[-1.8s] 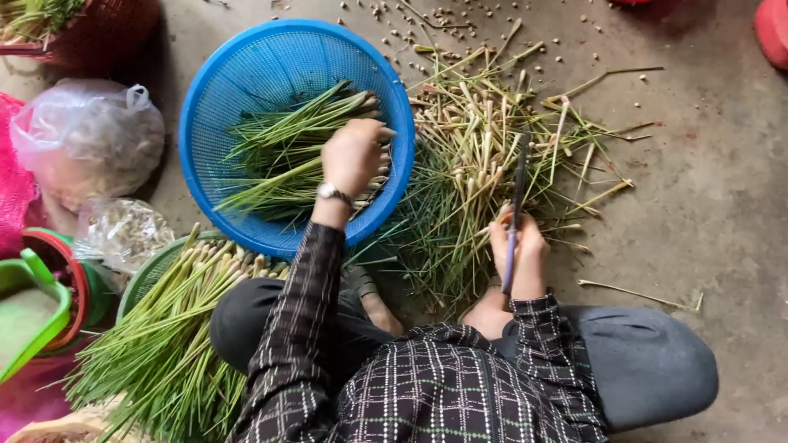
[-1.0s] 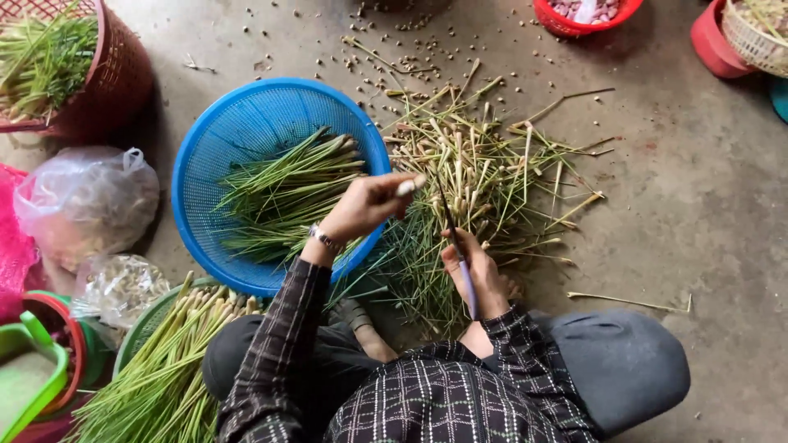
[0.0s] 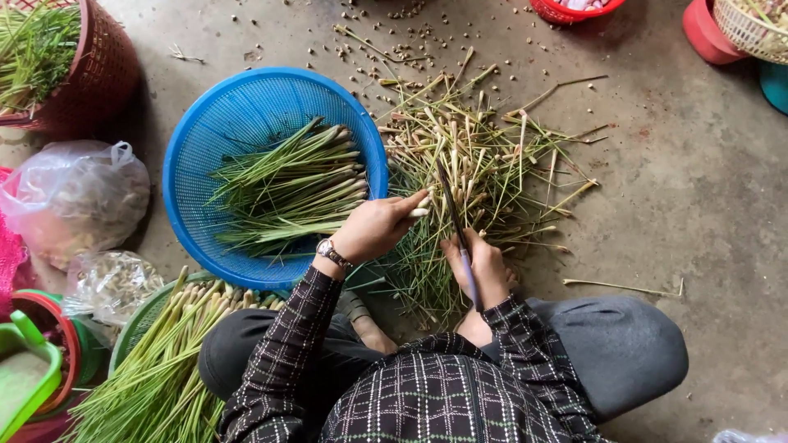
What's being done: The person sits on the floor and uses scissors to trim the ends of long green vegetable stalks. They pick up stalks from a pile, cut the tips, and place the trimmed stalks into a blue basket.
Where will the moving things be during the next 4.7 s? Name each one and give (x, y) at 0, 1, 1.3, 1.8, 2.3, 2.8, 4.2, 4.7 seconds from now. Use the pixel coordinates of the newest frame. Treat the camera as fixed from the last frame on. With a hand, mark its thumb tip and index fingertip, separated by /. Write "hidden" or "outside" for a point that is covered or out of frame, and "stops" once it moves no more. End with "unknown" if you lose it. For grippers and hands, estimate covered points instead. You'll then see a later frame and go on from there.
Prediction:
purple-handled scissors: (461, 236) (473, 220) (461, 227) (505, 222) (479, 229) (446, 235) (472, 224) (459, 233)
bunch of lemongrass stalks: (351, 228) (389, 232) (413, 247) (309, 225) (316, 219) (343, 226) (289, 217) (316, 200)
left hand: (413, 222)/(427, 193) (444, 226)/(436, 216) (437, 232)/(437, 224) (355, 200)/(353, 202) (354, 198)/(356, 190) (410, 205)/(418, 189) (338, 193)/(337, 189) (367, 177)/(361, 168)
right hand: (442, 243)/(453, 249) (447, 233)/(449, 229) (435, 238)/(444, 233) (481, 228)/(489, 212) (458, 230)/(462, 221) (427, 241)/(433, 224) (457, 240)/(473, 215) (444, 233)/(447, 227)

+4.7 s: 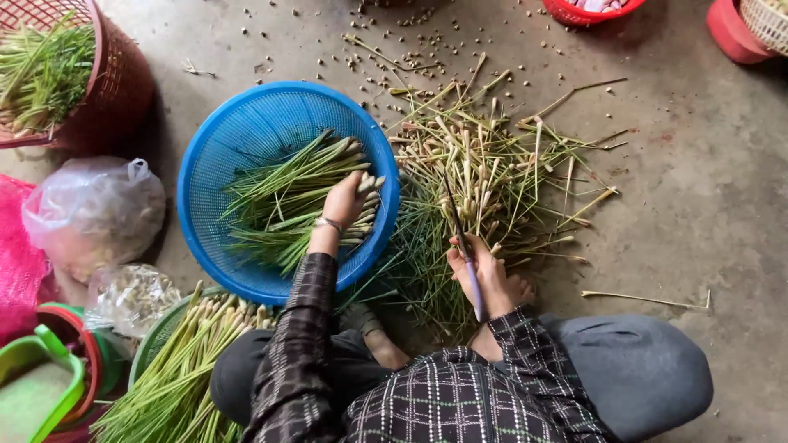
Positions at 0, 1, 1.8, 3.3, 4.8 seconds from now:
purple-handled scissors: (464, 249) (457, 258) (511, 239) (452, 258) (473, 242)
bunch of lemongrass stalks: (320, 215) (330, 240) (296, 227) (336, 254) (313, 232)
left hand: (370, 191)/(364, 182) (405, 235)/(425, 212) (345, 203)/(344, 199) (406, 239)/(417, 218) (352, 207)/(354, 198)
right hand: (448, 249)/(451, 242) (437, 260)/(448, 260) (490, 242)/(500, 221) (433, 261)/(443, 257) (453, 249)/(459, 242)

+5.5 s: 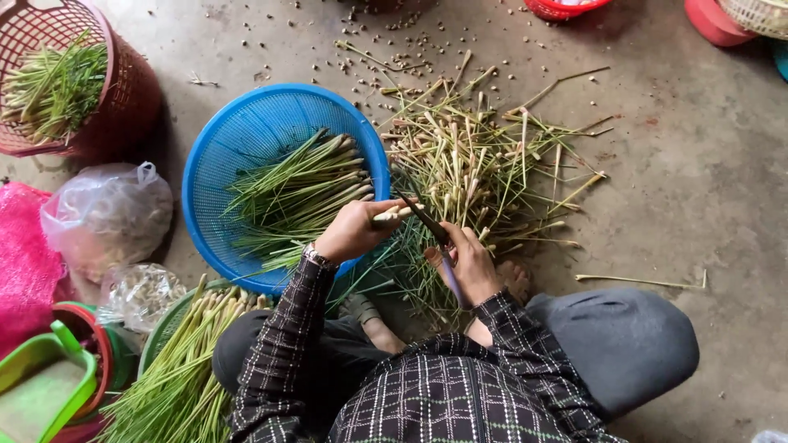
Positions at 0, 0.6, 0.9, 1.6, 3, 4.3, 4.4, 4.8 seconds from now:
purple-handled scissors: (442, 244) (441, 247) (445, 251) (465, 235) (445, 241) (479, 222) (482, 219) (488, 217)
bunch of lemongrass stalks: (332, 237) (329, 244) (322, 244) (303, 231) (353, 237) (302, 228) (305, 228) (348, 247)
left hand: (398, 224)/(407, 204) (399, 231)/(409, 207) (400, 229)/(392, 225) (350, 206)/(343, 193) (408, 216)/(406, 216) (371, 202)/(374, 201) (373, 199)/(366, 196) (422, 242)/(414, 238)
right hand: (425, 248)/(442, 227) (426, 255)/(437, 249) (429, 253)/(441, 259) (449, 245)/(455, 242) (428, 249)/(438, 228) (456, 224)/(459, 230) (460, 224)/(463, 229) (465, 221)/(469, 225)

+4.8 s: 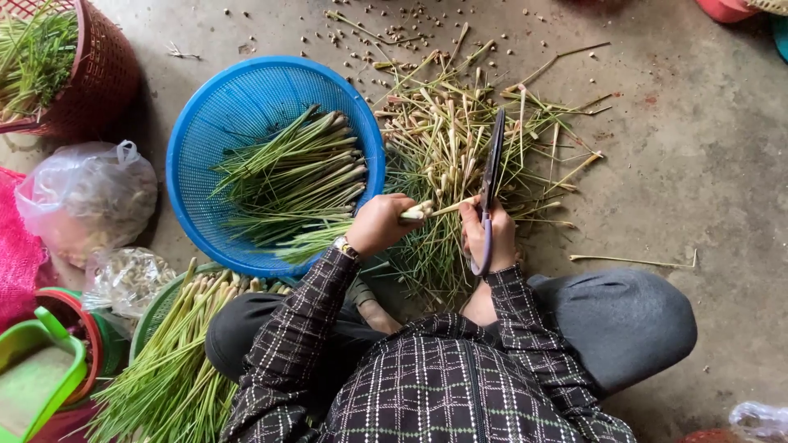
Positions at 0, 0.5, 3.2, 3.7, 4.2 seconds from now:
purple-handled scissors: (488, 199) (481, 202) (643, 177) (649, 173) (654, 170)
bunch of lemongrass stalks: (345, 230) (310, 203) (170, 368) stops
single lemongrass stalk: hidden hidden hidden (100, 341) (201, 304)
left hand: (420, 224)/(412, 221) (378, 170)/(365, 162) (265, 269)/(248, 257) (73, 373)/(64, 375) (217, 273)/(211, 273)
right hand: (464, 203)/(468, 208) (458, 208)/(462, 212) (626, 119)/(628, 142) unknown

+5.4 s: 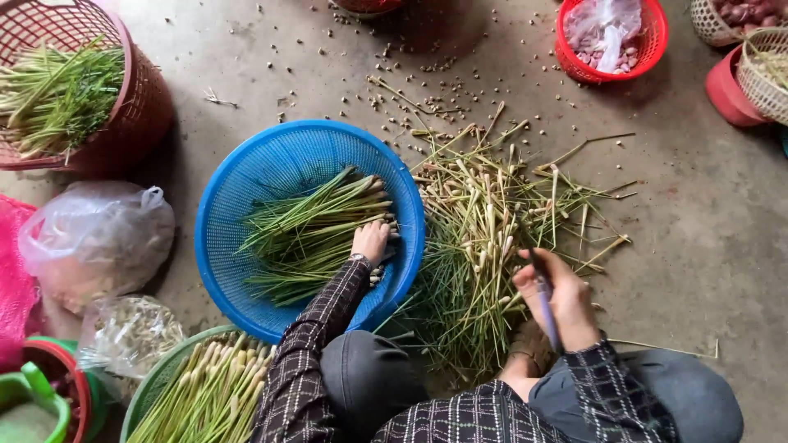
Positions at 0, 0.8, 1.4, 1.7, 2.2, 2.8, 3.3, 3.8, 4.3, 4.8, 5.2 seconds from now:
purple-handled scissors: (540, 283) (509, 295) (508, 301) (508, 300) (506, 277) (597, 270) (521, 278) (522, 285) (517, 263) (533, 257) (558, 256)
bunch of lemongrass stalks: (332, 256) (390, 285) (385, 294) (400, 295) (373, 278) (315, 274) (369, 274) (406, 285) (470, 289) (475, 294) (304, 261)
left hand: (385, 236)/(386, 231) (463, 280)/(476, 265) (468, 290)/(475, 266) (467, 281)/(470, 261) (441, 273)/(464, 251) (359, 261)/(357, 257) (434, 248)/(452, 220) (470, 271)/(479, 255) (497, 293)/(492, 290) (504, 286)/(512, 257) (355, 242)/(352, 246)
right hand: (511, 276)/(518, 253) (493, 306)/(501, 274) (488, 311)/(503, 291) (491, 302)/(505, 298) (503, 270)/(496, 273) (572, 278)/(571, 261) (507, 287)/(518, 255) (504, 298)/(517, 275) (497, 281)/(501, 271) (511, 272)/(511, 255) (532, 270)/(530, 250)

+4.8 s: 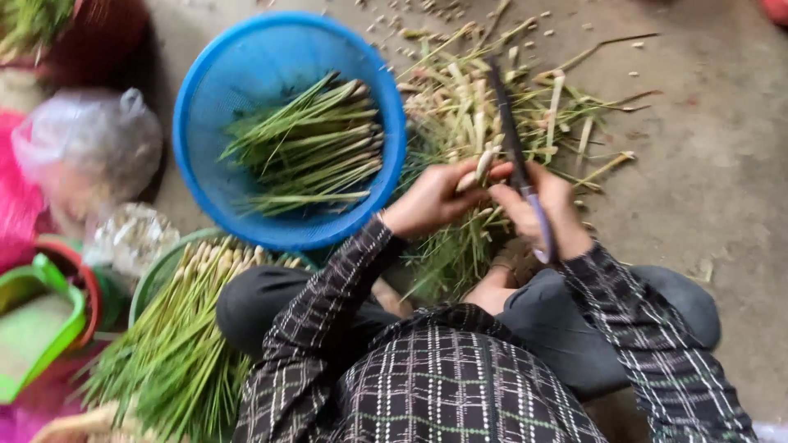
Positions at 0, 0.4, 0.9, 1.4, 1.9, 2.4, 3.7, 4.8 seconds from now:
purple-handled scissors: (522, 175) (548, 171) (512, 194) (495, 197) (490, 211) (493, 199) (496, 177) (511, 180)
bunch of lemongrass stalks: (456, 209) (294, 192) (317, 173) (366, 191) (313, 169) (319, 206) (434, 222) (324, 186)
left hand: (486, 200)/(496, 169) (345, 173)/(343, 178) (363, 132)/(362, 123) (430, 183)/(447, 168) (375, 174)/(388, 169) (358, 184)/(360, 178) (464, 206)/(484, 169) (376, 157)/(372, 146)
right hand: (497, 190)/(499, 174) (519, 187)/(519, 167) (492, 200)/(504, 174) (473, 215)/(487, 179) (474, 219)/(495, 210) (479, 211)/(496, 200) (467, 198)/(469, 185) (492, 191)/(512, 169)

